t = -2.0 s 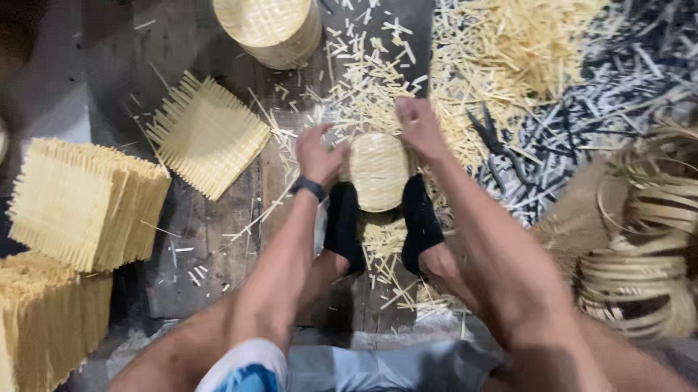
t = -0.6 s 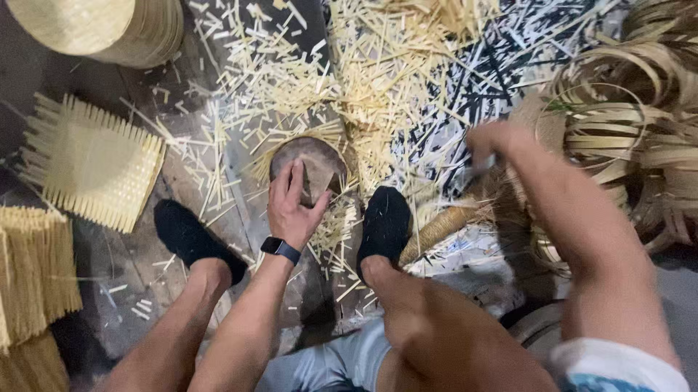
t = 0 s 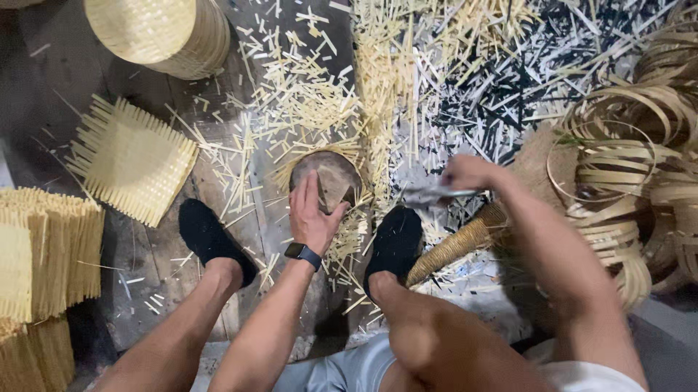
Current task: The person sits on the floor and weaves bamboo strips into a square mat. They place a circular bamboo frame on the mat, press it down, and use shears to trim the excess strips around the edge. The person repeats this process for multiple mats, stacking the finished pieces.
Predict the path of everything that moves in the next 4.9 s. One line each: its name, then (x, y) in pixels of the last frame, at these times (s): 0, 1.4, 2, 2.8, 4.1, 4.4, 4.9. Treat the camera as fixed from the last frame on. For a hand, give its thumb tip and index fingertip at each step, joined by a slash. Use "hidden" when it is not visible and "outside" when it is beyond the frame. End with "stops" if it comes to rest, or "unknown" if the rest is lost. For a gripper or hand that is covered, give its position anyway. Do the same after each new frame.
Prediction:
large metal shears: (434, 194) (392, 151) (389, 147) (385, 150) (398, 153) (382, 149) (391, 151)
round wooden mold with block handle: (325, 183) (332, 164) (337, 171) (335, 173) (336, 172) (335, 174) (334, 177)
left hand: (345, 207)/(312, 173) (351, 189)/(324, 151) (339, 198)/(334, 153) (345, 188)/(322, 150) (345, 204)/(336, 154) (341, 208)/(345, 153) (345, 202)/(339, 155)
right hand: (443, 191)/(451, 191) (402, 160)/(420, 148) (411, 157)/(428, 149) (407, 159)/(427, 152) (416, 159)/(430, 153) (402, 162)/(424, 148) (406, 165)/(426, 153)

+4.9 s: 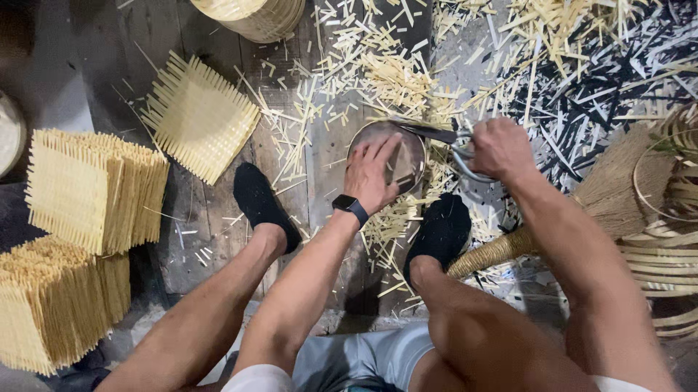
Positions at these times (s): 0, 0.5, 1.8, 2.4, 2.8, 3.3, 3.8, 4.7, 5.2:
large metal shears: (449, 138) (459, 141) (517, 125) stops
round wooden mold with block handle: (386, 158) (391, 161) (394, 167) (397, 170) (399, 169) (403, 156) (402, 166) (467, 166) (464, 182)
round woven bamboo tray: (382, 121) (385, 125) (403, 128) (404, 134) (401, 130) (404, 116) (381, 148) (363, 147) outside
left hand: (392, 185)/(395, 135) (387, 187)/(413, 152) (384, 136)/(383, 131) (389, 134)/(385, 129) (363, 177)/(365, 181) (374, 185)/(379, 186) (364, 184)/(364, 171) (397, 179)/(393, 157) (227, 29)/(238, 8)
right hand: (462, 155)/(486, 145) (476, 156)/(493, 144) (447, 158)/(456, 142) (429, 150)/(435, 151) (432, 181)/(430, 186) (430, 182)/(430, 183) (423, 174)/(439, 152) (490, 179)/(482, 165) (486, 192)/(476, 174)

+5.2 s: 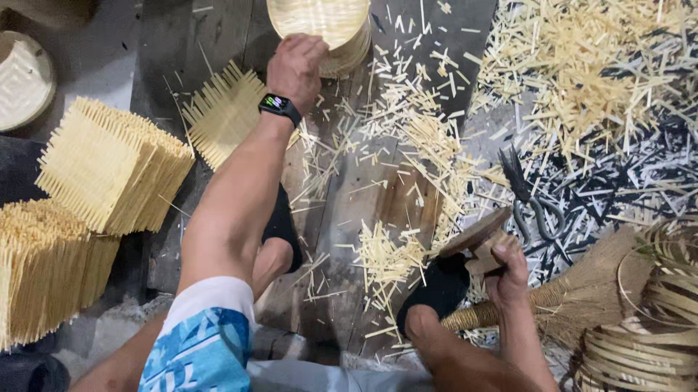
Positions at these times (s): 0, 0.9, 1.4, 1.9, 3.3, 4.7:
round wooden mold with block handle: (478, 237) (393, 199) (396, 192) hidden hidden hidden
round woven bamboo tray: (317, 13) (311, 29) stops
woven bamboo mat: (227, 115) (227, 115) (234, 127) (390, 179) (400, 181) (400, 181)
thin bamboo ring: hidden hidden hidden hidden (543, 191) (430, 332)
left hand: (309, 59)/(325, 46) (359, 179)/(356, 170) (244, 156)/(240, 152) (379, 229)/(390, 212) (444, 192)/(439, 164) (395, 195)/(426, 254)
right hand: (501, 249)/(493, 231) (428, 208)/(413, 212) (439, 236)/(430, 239) (443, 198)/(436, 195) (555, 241)/(550, 229) (405, 258)/(411, 253)

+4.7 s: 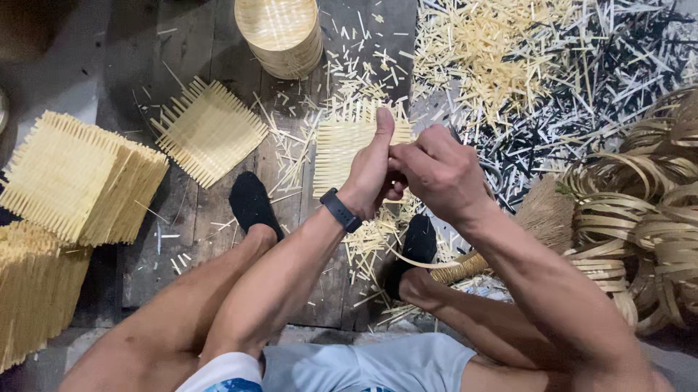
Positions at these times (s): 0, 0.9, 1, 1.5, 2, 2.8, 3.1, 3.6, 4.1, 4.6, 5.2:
round wooden mold with block handle: hidden hidden hidden hidden hidden hidden hidden hidden hidden (378, 147) (381, 166)
woven bamboo mat: (358, 150) (358, 150) (358, 150) (358, 150) (358, 150) (376, 155) (376, 150) (370, 163) (363, 166) (386, 123) (378, 137)
thin bamboo ring: (420, 218) (365, 164) (363, 151) (361, 160) (364, 161) (374, 156) (375, 151) (371, 163) (364, 167) (387, 125) hidden
left hand: (376, 113)/(404, 165) (328, 113)/(329, 129) (319, 123)/(319, 130) (327, 156)/(322, 152) (328, 161)/(323, 155) (369, 121)/(370, 116) (367, 122)/(369, 118) (367, 126)/(366, 129) (334, 139)/(332, 148) (367, 155)/(371, 141) (323, 165)/(329, 158)
right hand: (392, 158)/(396, 150) (411, 137)/(406, 144) (402, 149)/(405, 144) (397, 157)/(401, 151) (399, 155)/(401, 151) (349, 194)/(357, 152) (354, 190)/(359, 151) (382, 127)/(378, 130) (508, 126)/(512, 139) (548, 230)/(549, 236) (375, 173)/(355, 145)

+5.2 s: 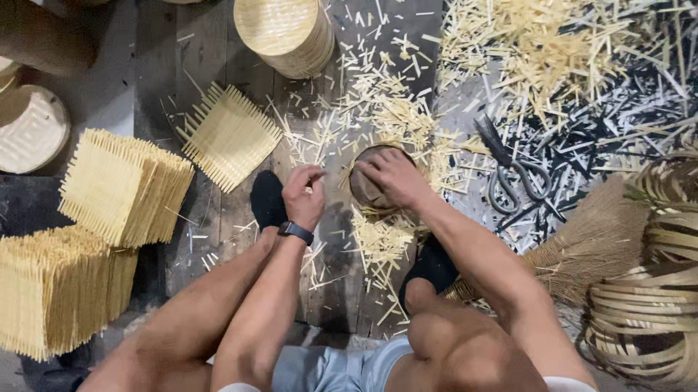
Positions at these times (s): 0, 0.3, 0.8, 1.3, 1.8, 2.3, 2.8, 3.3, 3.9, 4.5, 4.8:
large metal shears: (507, 166) (507, 166) (505, 166) (442, 172) (438, 170) (448, 174) (441, 171) (442, 173) (451, 174) (443, 170) (438, 168)
woven bamboo mat: (380, 146) (373, 202) (393, 142) (383, 140) (386, 143) (382, 146) (384, 149) stops
left hand: (316, 181)/(321, 175) (315, 160)/(315, 150) (398, 203)/(383, 152) (411, 192)/(389, 149) (396, 204)/(400, 159) (402, 194)/(385, 149) (402, 208)/(400, 168) (409, 199)/(383, 156) (398, 200)/(379, 155) (389, 203)/(403, 158) (401, 211)/(405, 168)
right hand: (376, 185)/(350, 158) (370, 196)/(371, 154) (507, 202)/(529, 184) (449, 194)/(478, 180) (465, 189)/(479, 179) (457, 182)/(472, 175) (452, 183)/(473, 174) (457, 182)/(476, 178) (464, 178)/(477, 178) (454, 183)/(476, 178) (450, 185)/(475, 172)

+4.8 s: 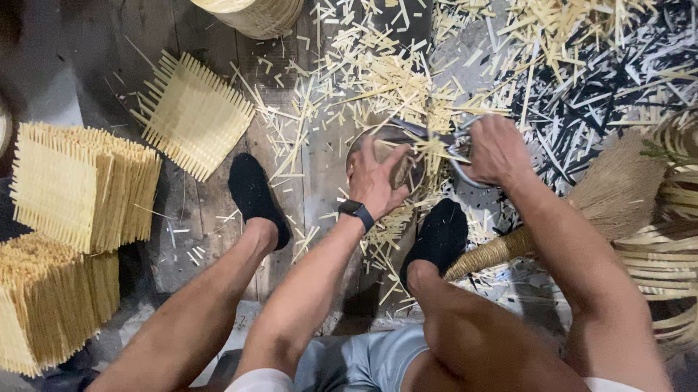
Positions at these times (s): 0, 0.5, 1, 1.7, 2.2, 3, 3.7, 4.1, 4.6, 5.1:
large metal shears: (445, 140) (537, 128) stops
round wooden mold with block handle: (386, 163) (401, 165) (402, 168) (410, 169) (410, 183) (429, 188) (459, 191) (463, 188) (435, 186) (352, 168)
woven bamboo mat: (384, 125) (438, 162) (401, 207) (408, 208) (393, 171) (364, 162) (352, 114) outside outside outside
thin bamboo ring: hidden hidden (400, 207) (408, 208) (395, 168) (364, 161) (354, 113) outside outside outside
left hand: (405, 193)/(407, 145) (382, 151)/(355, 137) (378, 141)/(370, 135) (378, 182)/(378, 185) (388, 182)/(379, 166) (320, 158)/(319, 152) (323, 159)/(339, 147) (212, 18)/(229, 12) (211, 24)/(226, 13) (334, 148)/(332, 136)
right hand: (458, 156)/(486, 140) (512, 149)/(569, 141) (430, 146)/(433, 145) (440, 182)/(443, 187) (411, 185)/(432, 166) (453, 185)/(447, 166) (486, 186)/(480, 175) (491, 189)/(491, 178) (458, 186)/(467, 167) (395, 157)/(386, 162)

